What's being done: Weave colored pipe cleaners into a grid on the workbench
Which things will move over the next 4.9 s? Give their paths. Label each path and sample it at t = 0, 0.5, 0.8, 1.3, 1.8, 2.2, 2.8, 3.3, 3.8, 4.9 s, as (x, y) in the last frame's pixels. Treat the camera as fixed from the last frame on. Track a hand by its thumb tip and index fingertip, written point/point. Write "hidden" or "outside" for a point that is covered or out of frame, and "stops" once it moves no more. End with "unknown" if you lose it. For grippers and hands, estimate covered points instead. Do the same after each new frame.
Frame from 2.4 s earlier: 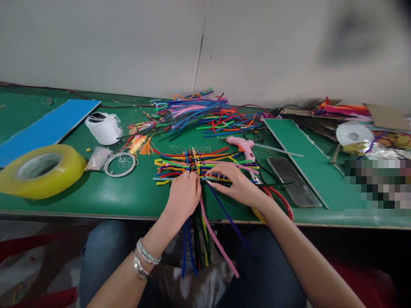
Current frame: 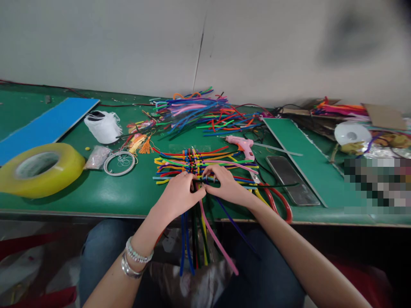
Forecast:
left hand: (202, 187)/(197, 187) (197, 191)/(197, 182) (203, 190)/(199, 180) (200, 188)/(196, 182) (199, 191)/(193, 188) (197, 188)/(194, 192) (194, 184)/(191, 193) (197, 186)/(194, 194) (198, 187)/(194, 198) (198, 182)/(195, 186)
right hand: (205, 184)/(204, 176) (207, 185)/(202, 178) (207, 186)/(203, 178) (206, 185)/(204, 178) (205, 185)/(204, 178) (205, 185)/(203, 180) (206, 185)/(203, 183) (205, 185)/(203, 184) (205, 185)/(203, 182) (202, 189)/(199, 180)

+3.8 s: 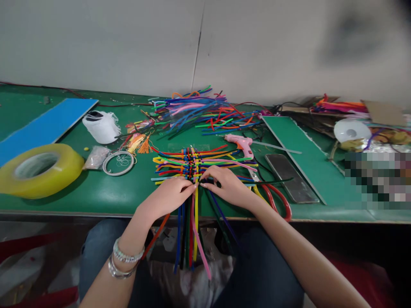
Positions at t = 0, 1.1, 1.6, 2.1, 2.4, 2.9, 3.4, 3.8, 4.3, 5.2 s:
left hand: (197, 186)/(193, 196) (197, 181)/(194, 185) (194, 176)/(193, 178) (190, 175)/(192, 176) (191, 174)/(190, 174) (192, 174)/(190, 174) (191, 175)/(187, 177) (190, 194)/(186, 185) (195, 196)/(186, 185) (191, 193)/(187, 185)
right hand: (204, 184)/(202, 181) (201, 188)/(199, 178) (199, 187)/(198, 178) (196, 190)/(195, 178) stops

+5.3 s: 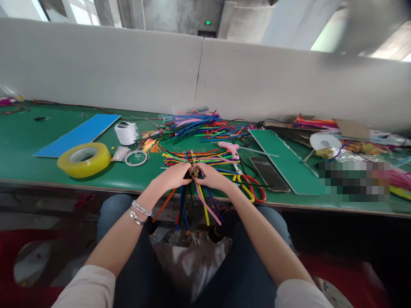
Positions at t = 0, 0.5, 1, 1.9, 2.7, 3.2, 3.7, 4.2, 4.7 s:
left hand: (190, 180)/(189, 174) (190, 179)/(185, 177) (188, 177)/(183, 179) (195, 183)/(186, 183) (189, 172)/(185, 180) (189, 177)/(185, 180) (186, 179)/(183, 178) (183, 176)/(183, 174) (192, 182)/(186, 181)

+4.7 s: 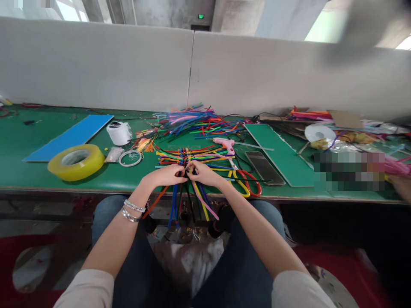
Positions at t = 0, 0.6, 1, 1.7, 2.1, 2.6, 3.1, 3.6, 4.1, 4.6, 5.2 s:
left hand: (187, 180)/(181, 179) (181, 182)/(180, 174) (185, 179)/(182, 174) (188, 179)/(180, 177) (185, 165)/(182, 171) (185, 166)/(184, 171) (184, 167)/(183, 170) (184, 166)/(181, 169) (189, 167)/(183, 173) (189, 167)/(184, 172) (187, 166)/(185, 168)
right hand: (189, 175)/(186, 170) (189, 175)/(187, 171) (188, 173)/(187, 170) (187, 172)/(186, 170) (187, 172)/(186, 170) (187, 173)/(186, 169) (187, 175)/(190, 168) (197, 173)/(201, 171) (201, 174)/(198, 171) (197, 173)/(195, 170) (198, 172)/(200, 173)

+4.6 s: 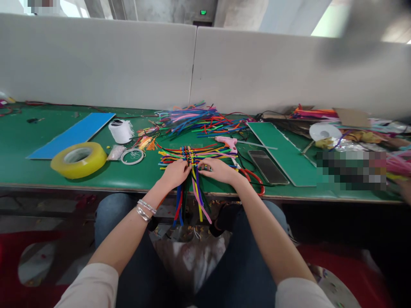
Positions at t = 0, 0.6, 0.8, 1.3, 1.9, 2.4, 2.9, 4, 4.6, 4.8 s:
left hand: (191, 166)/(187, 171) (190, 164)/(187, 167) (188, 164)/(186, 165) (187, 163)/(184, 165) (186, 166)/(184, 169) (185, 165)/(183, 170) (186, 165)/(182, 170) (188, 173)/(181, 167) (186, 171)/(181, 179) (185, 175)/(181, 180)
right hand: (200, 172)/(198, 169) (200, 171)/(202, 171) (202, 168)/(202, 169) (201, 166)/(201, 166) (187, 171)/(190, 168) (188, 174)/(189, 166) (189, 172)/(190, 166) stops

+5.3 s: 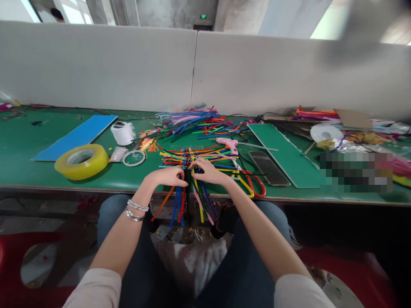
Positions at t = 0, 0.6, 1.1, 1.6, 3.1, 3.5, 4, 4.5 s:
left hand: (186, 185)/(182, 183) (179, 200)/(176, 188) (187, 178)/(183, 173) (186, 178)/(185, 170) (187, 178)/(184, 173) (186, 175)/(184, 168) (194, 170)/(188, 170) (188, 167)/(187, 170)

